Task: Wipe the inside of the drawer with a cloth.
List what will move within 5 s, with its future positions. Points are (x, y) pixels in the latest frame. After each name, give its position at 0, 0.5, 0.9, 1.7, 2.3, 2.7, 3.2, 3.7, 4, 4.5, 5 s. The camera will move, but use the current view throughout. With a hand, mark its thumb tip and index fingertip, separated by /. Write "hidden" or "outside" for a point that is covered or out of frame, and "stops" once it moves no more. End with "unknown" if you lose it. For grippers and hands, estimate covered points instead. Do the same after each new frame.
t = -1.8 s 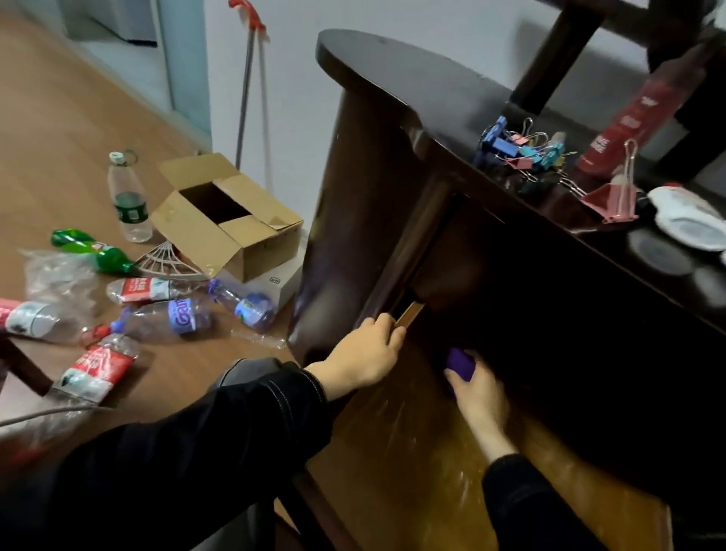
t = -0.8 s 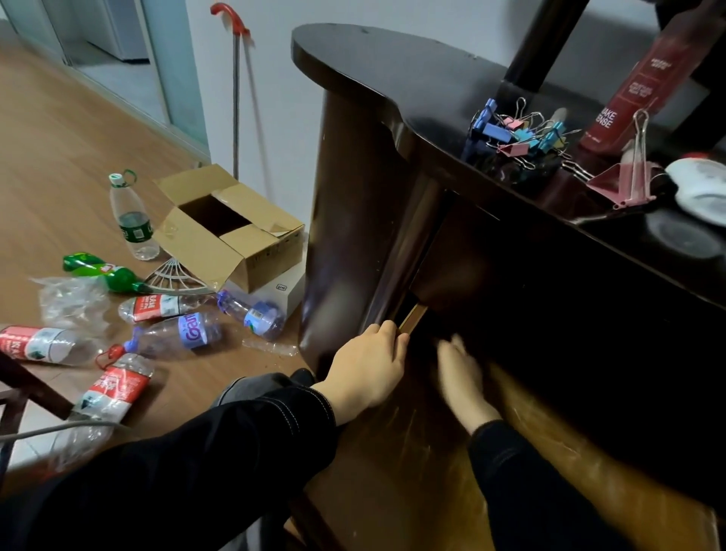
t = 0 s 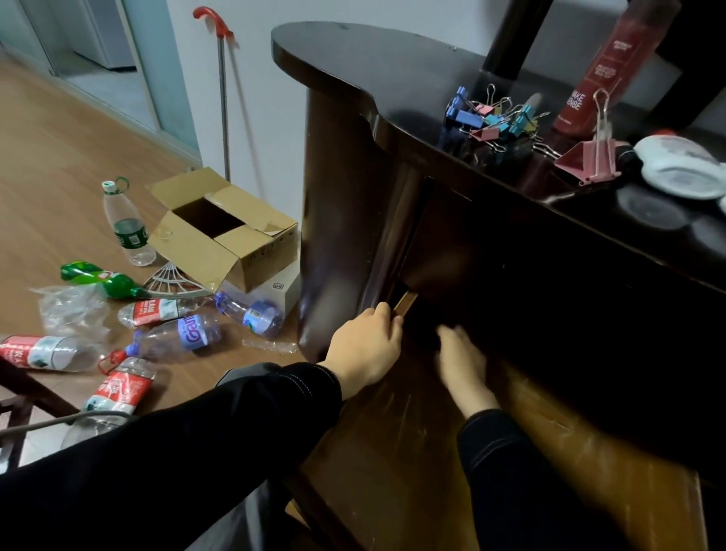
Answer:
purple cloth: (441, 337) (416, 359) (420, 354) (454, 334) (453, 351) (444, 332) (454, 333) (461, 351) (436, 368) (419, 399) (415, 383)
right hand: (441, 342)/(443, 319) (411, 369)/(404, 344) (420, 359)/(413, 336) (457, 342)/(457, 324) (449, 368)/(445, 339) (445, 339)/(448, 322) (453, 338)/(455, 321) (456, 359)/(448, 341) (443, 387)/(430, 358) (432, 410)/(412, 375) (430, 400)/(414, 362)

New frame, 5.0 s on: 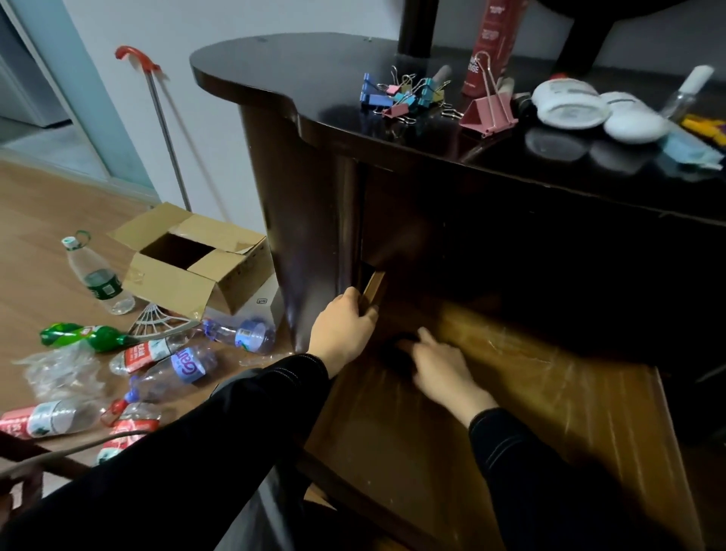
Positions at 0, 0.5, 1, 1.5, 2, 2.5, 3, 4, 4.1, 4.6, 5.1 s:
purple cloth: (403, 354) (396, 347) (372, 375) (360, 415) (367, 401) (368, 392) (365, 414) (372, 433) (385, 414) (373, 468) (371, 449)
right hand: (419, 367)/(398, 336) (411, 356)/(395, 334) (382, 389)/(368, 367) (367, 417)/(354, 393) (387, 402)/(358, 378) (375, 391)/(356, 371) (364, 417)/(351, 395) (388, 422)/(368, 426) (401, 409)/(387, 415) (392, 464)/(376, 471) (383, 445)/(361, 443)

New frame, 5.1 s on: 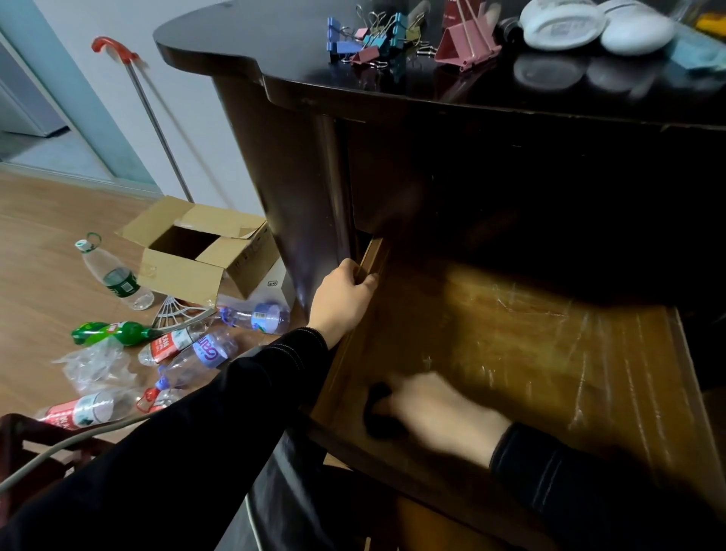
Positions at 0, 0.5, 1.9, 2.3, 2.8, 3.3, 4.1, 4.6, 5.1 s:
purple cloth: (382, 412) (395, 425) (395, 426) (377, 435) (392, 392) (424, 340) (431, 361) (441, 322) (460, 273)
right hand: (394, 408)/(373, 408) (425, 422)/(383, 421) (418, 418)/(396, 423) (401, 428)/(376, 425) (415, 389)/(383, 381) (445, 348)/(422, 328) (451, 376)/(428, 354) (454, 334)/(442, 306) (461, 279)/(471, 279)

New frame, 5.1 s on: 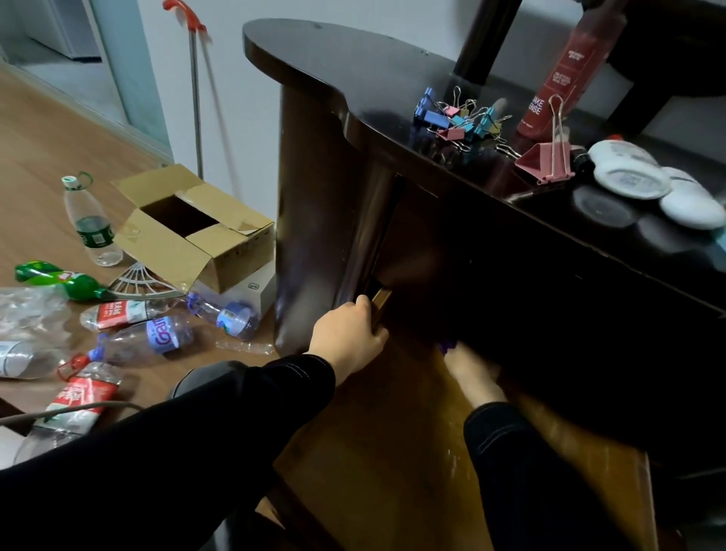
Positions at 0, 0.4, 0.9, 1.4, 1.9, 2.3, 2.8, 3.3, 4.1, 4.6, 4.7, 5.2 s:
purple cloth: (448, 345) (426, 427) (438, 363) (437, 366) (434, 388) (431, 419) (424, 463) (435, 436) (401, 537) outside (415, 520) (411, 532)
left hand: (384, 323)/(365, 311) (385, 324)/(365, 312) (381, 325)/(365, 312) (382, 325)/(365, 313) (381, 326)/(363, 320) (379, 325)/(362, 320) (379, 324)/(362, 320) (379, 325)/(361, 320) (381, 334)/(382, 291) (380, 335)/(383, 294) (381, 335)/(384, 294) (405, 386)/(417, 353)
right hand: (449, 352)/(456, 354) (431, 446)/(421, 412) (446, 378)/(442, 356) (443, 376)/(437, 351) (438, 397)/(434, 372) (435, 429)/(426, 401) (427, 472)/(412, 442) (437, 443)/(428, 414) outside/(393, 520) outside/(395, 542) (437, 520)/(411, 503) (431, 536)/(411, 513)

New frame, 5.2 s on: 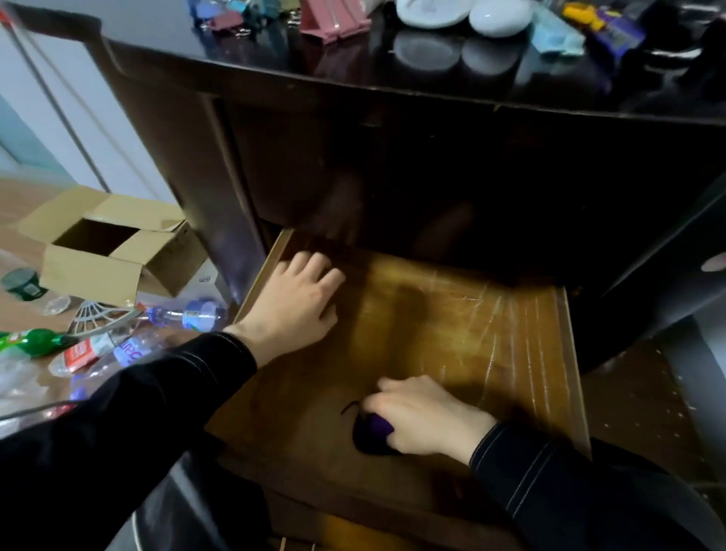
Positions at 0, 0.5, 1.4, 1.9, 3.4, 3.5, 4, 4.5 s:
purple cloth: (374, 431) (379, 405) (418, 286) (422, 298) (403, 323) (422, 328) (388, 329) (426, 316)
left hand: (331, 310)/(336, 277) (366, 327)/(373, 299) (361, 324)/(364, 308) (361, 324)/(364, 307) (357, 321)/(360, 308) (360, 316)/(362, 305) (395, 310)/(389, 305) (423, 334)/(430, 306)
right hand: (392, 427)/(372, 416) (384, 419)/(378, 389) (418, 286)/(423, 273) (424, 302)/(425, 282) (409, 330)/(399, 302) (419, 329)/(414, 303) (420, 345)/(421, 312) (505, 332)/(496, 328)

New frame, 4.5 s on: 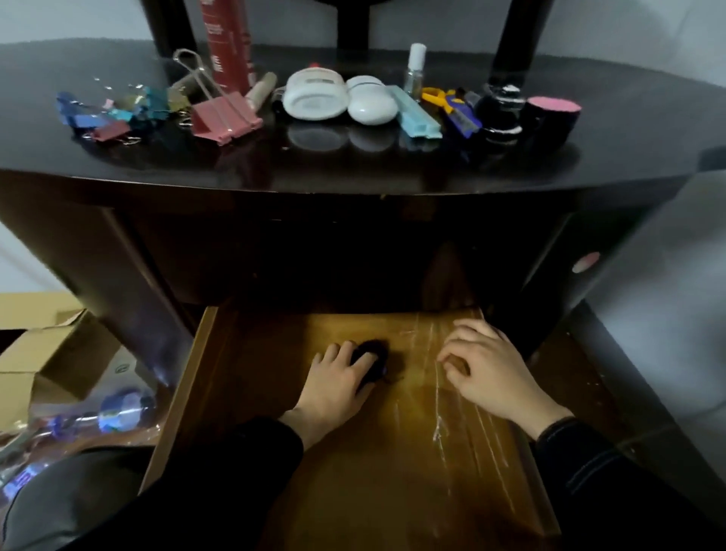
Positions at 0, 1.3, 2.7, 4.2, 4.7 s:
purple cloth: (370, 360) (387, 483) (387, 536) (428, 510) (427, 456)
left hand: (371, 379)/(372, 349) (370, 509)/(395, 477) (370, 542)/(402, 529) (405, 510)/(436, 505) (410, 465)/(439, 456)

